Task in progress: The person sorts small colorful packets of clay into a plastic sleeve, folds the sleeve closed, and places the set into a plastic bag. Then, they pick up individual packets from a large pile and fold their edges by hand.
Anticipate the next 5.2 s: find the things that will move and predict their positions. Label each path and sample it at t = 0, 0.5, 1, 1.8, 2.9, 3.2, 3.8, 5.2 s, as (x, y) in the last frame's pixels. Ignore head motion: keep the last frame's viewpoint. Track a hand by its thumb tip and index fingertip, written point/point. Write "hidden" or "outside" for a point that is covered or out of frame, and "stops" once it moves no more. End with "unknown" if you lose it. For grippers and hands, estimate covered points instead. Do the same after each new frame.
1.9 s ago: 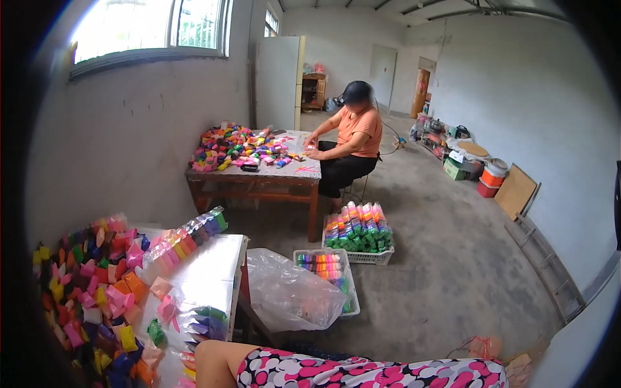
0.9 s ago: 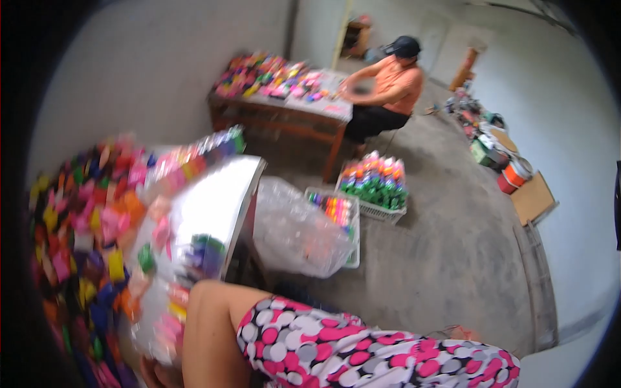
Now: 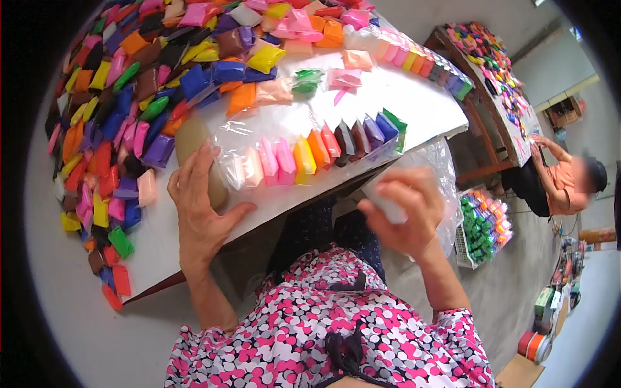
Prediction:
clear plastic sleeve of colorful clay packets: (315, 151) (315, 151) (318, 139) (311, 128) (312, 134) (312, 136) (329, 138) (319, 151)
left hand: (247, 209)/(213, 151) (268, 197)/(201, 126) (272, 153)/(219, 95) (261, 176)/(257, 99) (298, 165)/(295, 116) (292, 165)/(292, 117) (324, 172)/(328, 90) (367, 164)/(373, 112)
right hand: (360, 198)/(381, 186) (367, 174)/(403, 93) (364, 136)/(382, 86) (362, 115)/(379, 82) (327, 151)/(309, 114) (333, 157)/(310, 117) (360, 147)/(336, 96) (384, 154)/(391, 100)

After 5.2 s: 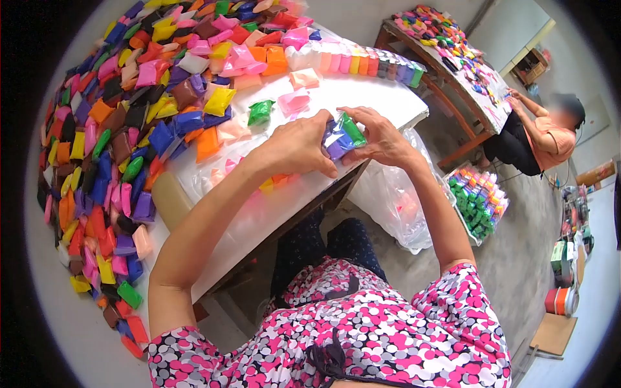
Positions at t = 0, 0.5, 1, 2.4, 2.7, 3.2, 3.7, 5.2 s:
clear plastic sleeve of colorful clay packets: (287, 175) (287, 164) (289, 167) (292, 164) (287, 162) (280, 176) (278, 182) (279, 174)
left hand: (329, 177)/(326, 126) (342, 162)/(339, 114) (343, 164)/(338, 119) (344, 100)/(334, 104) (259, 175)/(247, 110) (255, 247)/(205, 176) (265, 245)/(194, 185) (280, 226)/(234, 169)
right hand: (346, 162)/(341, 109) (349, 151)/(349, 108) (364, 127)/(365, 124) (330, 99)/(337, 107) (324, 82)/(325, 85) (226, 170)/(236, 170) (210, 177)/(225, 183) (309, 184)/(271, 140)

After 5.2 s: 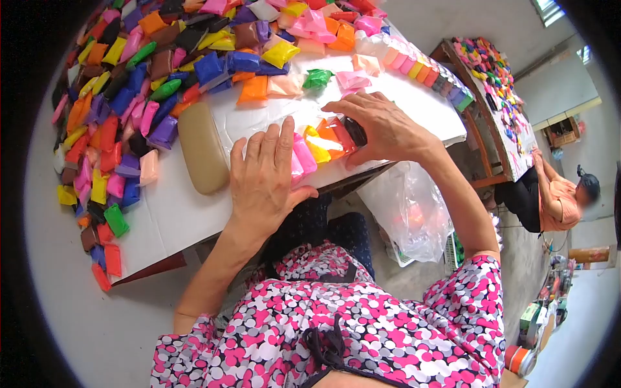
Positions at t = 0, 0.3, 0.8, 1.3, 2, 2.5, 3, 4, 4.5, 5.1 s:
clear plastic sleeve of colorful clay packets: (328, 142) (324, 139) (322, 139) (320, 136) (320, 145) (320, 148) (319, 146) (306, 156) (317, 151) (319, 141)
beige glasses case: (203, 148) (203, 148) (189, 135) (188, 156) stops
left hand: (309, 194)/(289, 119) (306, 180)/(281, 115) (228, 162)/(212, 120) (293, 190)/(268, 111) (299, 182)/(284, 127) (299, 178)/(286, 133) (297, 186)/(280, 125) (299, 193)/(272, 115) (285, 203)/(257, 122) (275, 192)/(244, 113)
right hand: (351, 162)/(330, 107) (341, 159)/(329, 116) (340, 159)/(328, 114) (328, 164)/(310, 113) (321, 173)/(301, 131) (318, 173)/(304, 137) (317, 177)/(293, 129) (304, 188)/(273, 138) (321, 178)/(296, 133) (336, 170)/(313, 123)

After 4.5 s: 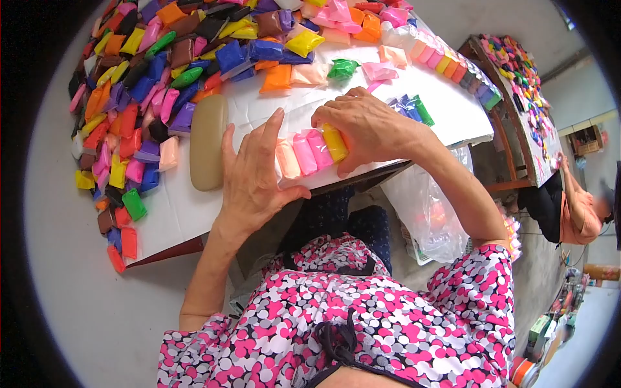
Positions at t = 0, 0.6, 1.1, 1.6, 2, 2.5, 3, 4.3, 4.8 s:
clear plastic sleeve of colorful clay packets: (341, 142) (343, 132) (343, 133) (358, 132) (364, 132) (350, 133) (341, 130) stops
left hand: (306, 193)/(279, 110) (296, 181)/(265, 101) (331, 175)/(327, 95) (356, 166)/(364, 95) (360, 152)/(370, 92) (374, 149)/(379, 96) (335, 162)/(338, 90) (268, 121)/(234, 104) (261, 108)/(230, 99)
right hand: (344, 169)/(320, 123) (359, 162)/(337, 114) (382, 155)/(358, 107) (401, 151)/(382, 98) (412, 147)/(393, 92) (411, 151)/(395, 101) (410, 151)/(391, 103) (416, 97)/(419, 81) (403, 89)/(407, 85)

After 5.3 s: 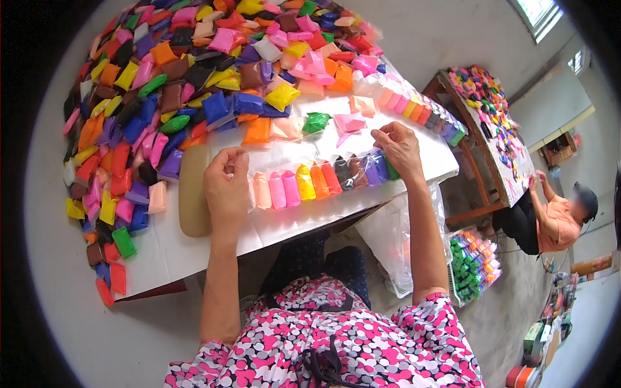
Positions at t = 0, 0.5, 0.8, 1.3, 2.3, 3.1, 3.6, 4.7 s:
left hand: (243, 156)/(242, 152) (232, 153)/(235, 161) (234, 150)/(239, 159) (234, 149)/(241, 154) (330, 203)/(355, 177) (330, 204)/(339, 184) (325, 207)/(334, 187) (287, 201)/(273, 184)
right hand: (377, 130)/(376, 138) (381, 130)/(379, 140) (385, 128)/(381, 136) (329, 142)/(320, 115) (327, 144)/(323, 140) (337, 176)/(332, 160) (338, 179)/(334, 162) (340, 185)/(332, 167)

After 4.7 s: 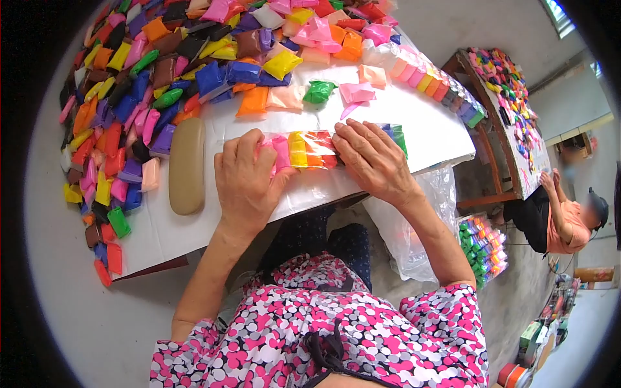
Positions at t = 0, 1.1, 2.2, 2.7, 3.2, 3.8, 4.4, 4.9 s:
clear plastic sleeve of colorful clay packets: (312, 150) (335, 151) (327, 147) (314, 148) (317, 147) (321, 164) (323, 160) (319, 163)
left hand: (287, 175)/(271, 156) (335, 168)/(368, 133) (334, 162)/(363, 147) (302, 192)/(278, 135) (286, 142)/(263, 101) (265, 192)/(255, 141) (269, 190)/(257, 143) (239, 209)/(235, 152)
right hand: (346, 159)/(338, 139) (410, 148)/(411, 130) (361, 123)/(369, 98) (364, 124)/(370, 102) (345, 123)/(358, 93) (387, 175)/(383, 133) (385, 177)/(390, 132) (390, 185)/(400, 118)

